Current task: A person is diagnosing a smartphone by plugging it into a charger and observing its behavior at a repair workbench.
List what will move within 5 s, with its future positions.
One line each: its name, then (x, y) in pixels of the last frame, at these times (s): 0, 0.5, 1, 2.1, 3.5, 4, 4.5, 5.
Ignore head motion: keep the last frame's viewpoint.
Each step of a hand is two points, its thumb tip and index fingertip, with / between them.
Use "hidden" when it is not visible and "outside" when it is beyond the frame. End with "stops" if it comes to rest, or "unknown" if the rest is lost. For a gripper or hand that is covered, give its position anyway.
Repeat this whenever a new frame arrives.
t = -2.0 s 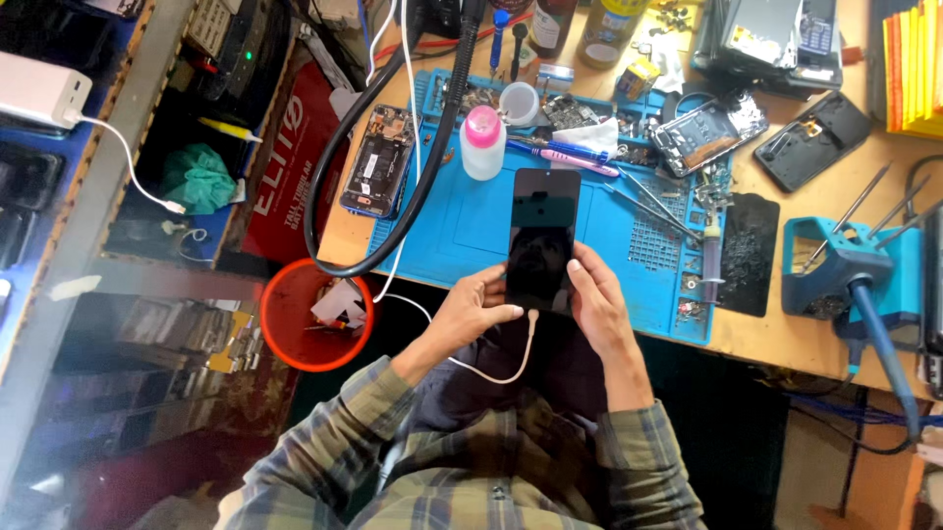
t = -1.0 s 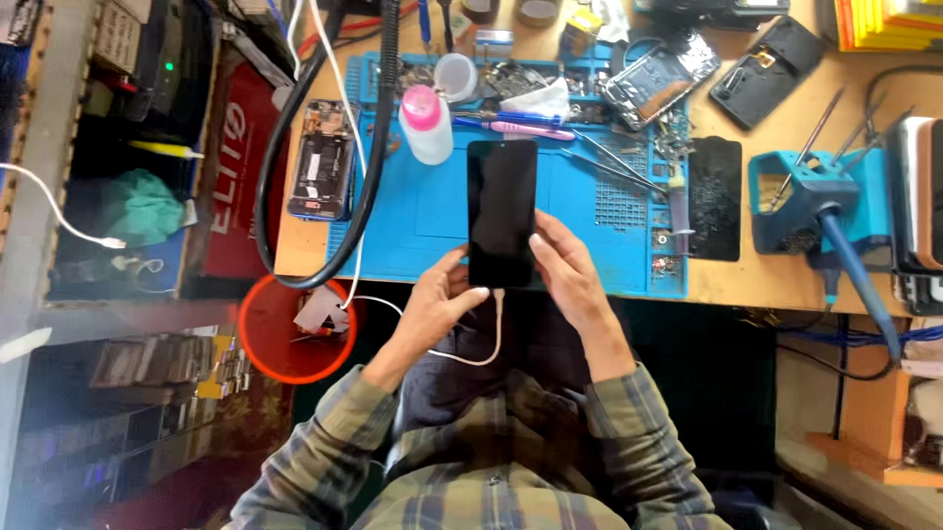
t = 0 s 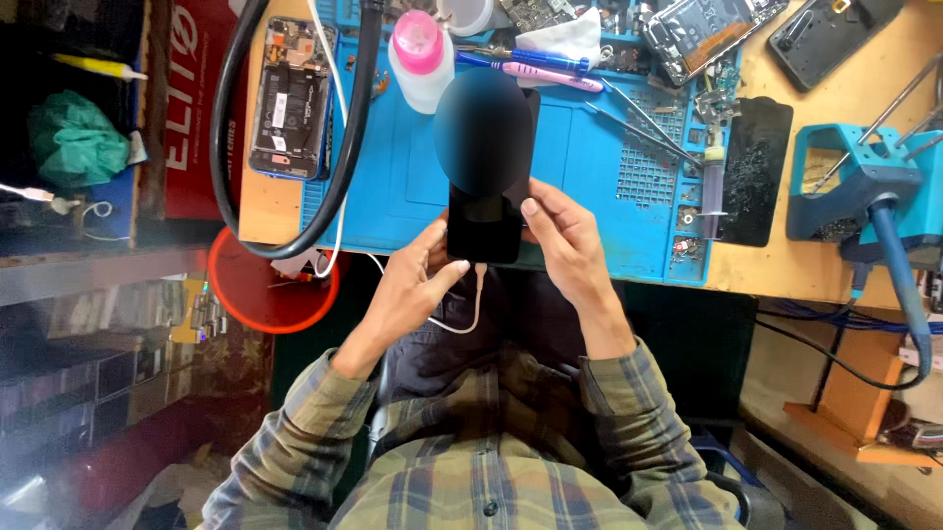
left hand: (473, 257)/(455, 206) (471, 257)/(460, 202) (464, 259)/(452, 206) (463, 258)/(457, 213) (465, 257)/(468, 214) (465, 259)/(467, 213) (450, 259)/(453, 213) (465, 255)/(464, 208)

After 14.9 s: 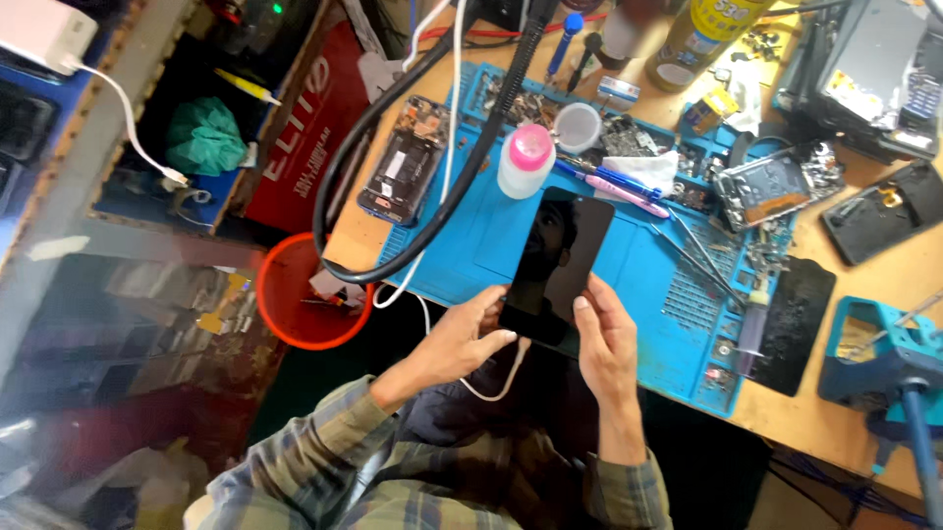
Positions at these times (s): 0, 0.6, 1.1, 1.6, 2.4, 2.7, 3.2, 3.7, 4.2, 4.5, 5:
left hand: (522, 334)/(521, 286) (512, 329)/(515, 286) (510, 331)/(514, 290) (528, 326)/(520, 279) (523, 331)/(517, 281) (516, 327)/(516, 282) (502, 328)/(513, 290) (515, 331)/(522, 291) (517, 327)/(526, 287) (522, 328)/(531, 291) (524, 331)/(532, 292)
right hand: (585, 300)/(578, 267) (581, 295)/(577, 262) (585, 299)/(599, 252) (589, 298)/(607, 253) (579, 311)/(594, 259) (582, 310)/(592, 261) stops

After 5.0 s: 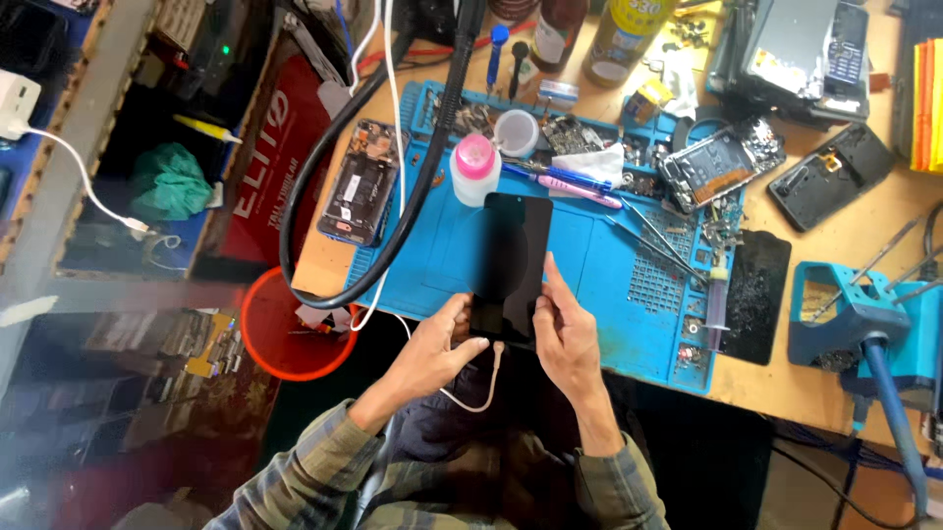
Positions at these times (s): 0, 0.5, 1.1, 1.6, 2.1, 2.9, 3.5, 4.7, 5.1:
left hand: (488, 335)/(492, 296) (485, 334)/(490, 296) (333, 98)/(354, 100) (413, 3)/(434, 27) outside/(435, 15) (406, 18)/(415, 31) (436, 304)/(450, 289) (477, 297)/(492, 287) (477, 299)/(491, 287)
right hand: (546, 305)/(548, 263) (545, 301)/(547, 259) (555, 299)/(559, 256) (550, 294)/(554, 250) (547, 294)/(554, 251) (548, 292)/(555, 248) (559, 298)/(566, 260) (564, 289)/(568, 250) (560, 291)/(565, 252)

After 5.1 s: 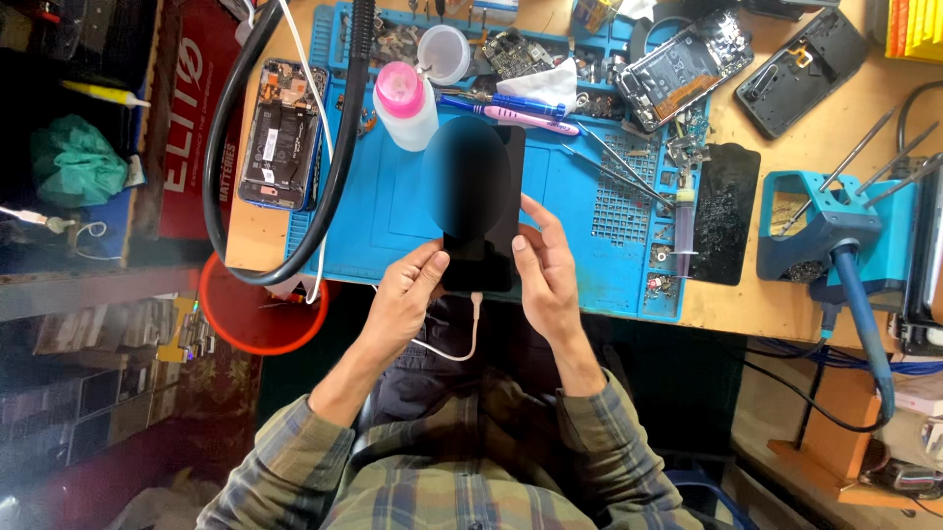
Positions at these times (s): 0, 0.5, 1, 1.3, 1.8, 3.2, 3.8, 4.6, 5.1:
black smartphone: (482, 209) (483, 210) (481, 213) (478, 212) (480, 213) (498, 200) (512, 196) stops
left hand: (438, 258)/(453, 243) (438, 258)/(455, 243) (438, 263)/(454, 253) (435, 260)/(451, 252) (439, 261)/(457, 255) (469, 282)/(465, 241) (467, 281)/(467, 247) (467, 268)/(476, 262) (475, 269)/(481, 269)
right hand: (523, 240)/(523, 197) (523, 241)/(522, 200) (526, 242)/(526, 198) (528, 246)/(526, 205) (530, 246)/(527, 204) (532, 236)/(534, 193) (544, 234)/(551, 193) stops

